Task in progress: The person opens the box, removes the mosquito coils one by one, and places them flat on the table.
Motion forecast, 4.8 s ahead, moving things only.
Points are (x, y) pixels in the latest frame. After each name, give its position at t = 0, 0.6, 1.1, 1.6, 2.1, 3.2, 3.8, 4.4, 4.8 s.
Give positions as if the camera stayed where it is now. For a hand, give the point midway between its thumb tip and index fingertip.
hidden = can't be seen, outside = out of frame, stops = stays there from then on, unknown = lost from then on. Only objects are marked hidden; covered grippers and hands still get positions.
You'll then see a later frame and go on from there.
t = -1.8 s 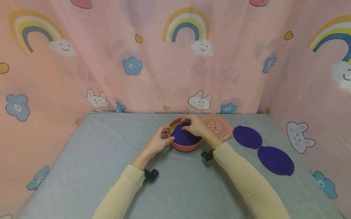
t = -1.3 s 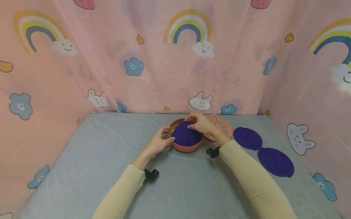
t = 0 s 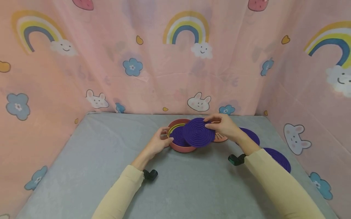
purple mosquito coil: (199, 133) (218, 142) (229, 153) (238, 159) stops
right hand: (209, 123) (228, 133) (239, 143) (248, 149) (250, 148) (220, 133) (205, 133) stops

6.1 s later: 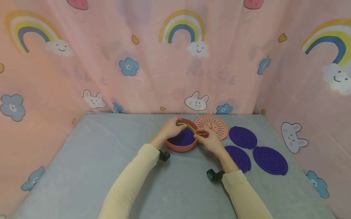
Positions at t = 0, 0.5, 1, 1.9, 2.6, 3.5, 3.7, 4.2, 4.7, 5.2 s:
purple mosquito coil: (182, 136) (181, 136) (182, 135) (179, 132) (167, 129) (141, 128) (135, 129) (119, 134) (112, 137) (111, 139)
left hand: (189, 123) (188, 124) (188, 125) (183, 123) (169, 121) (143, 122) (137, 122) (120, 127) (113, 132) (110, 133)

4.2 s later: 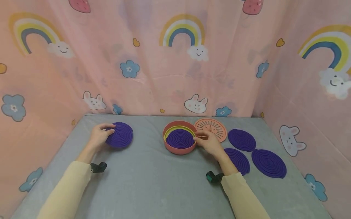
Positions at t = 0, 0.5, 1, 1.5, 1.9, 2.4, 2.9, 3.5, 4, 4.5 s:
purple mosquito coil: (119, 135) (112, 139) (110, 140) stops
left hand: (120, 128) (112, 134) (109, 134) (117, 129) (134, 127) (155, 125) (173, 124) (187, 124) (190, 128) (189, 128)

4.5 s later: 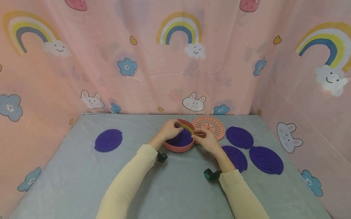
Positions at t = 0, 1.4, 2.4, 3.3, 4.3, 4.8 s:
purple mosquito coil: (179, 137) (177, 134) (167, 126) (141, 124) (138, 138) (139, 139)
left hand: (188, 127) (183, 127) (169, 117) (140, 117) (138, 132) (138, 130)

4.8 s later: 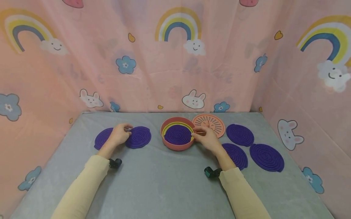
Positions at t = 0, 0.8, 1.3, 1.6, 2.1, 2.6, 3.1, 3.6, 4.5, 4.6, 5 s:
purple mosquito coil: (178, 134) (178, 134) (178, 134) (178, 134) (178, 134) (178, 134) (178, 134) (179, 135) (178, 133) (178, 133) (176, 127)
left hand: (137, 129) (149, 123) (161, 121) (169, 120) (181, 119) (186, 122) (186, 123) (186, 123) (183, 125) (183, 124) (181, 119)

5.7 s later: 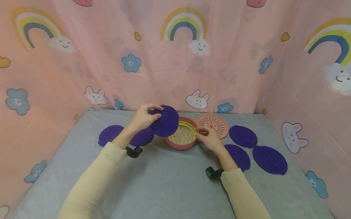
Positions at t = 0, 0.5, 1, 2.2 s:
purple mosquito coil: (165, 121) (146, 125) (129, 134) (116, 158)
left hand: (167, 113) (149, 116) (131, 126) (117, 149)

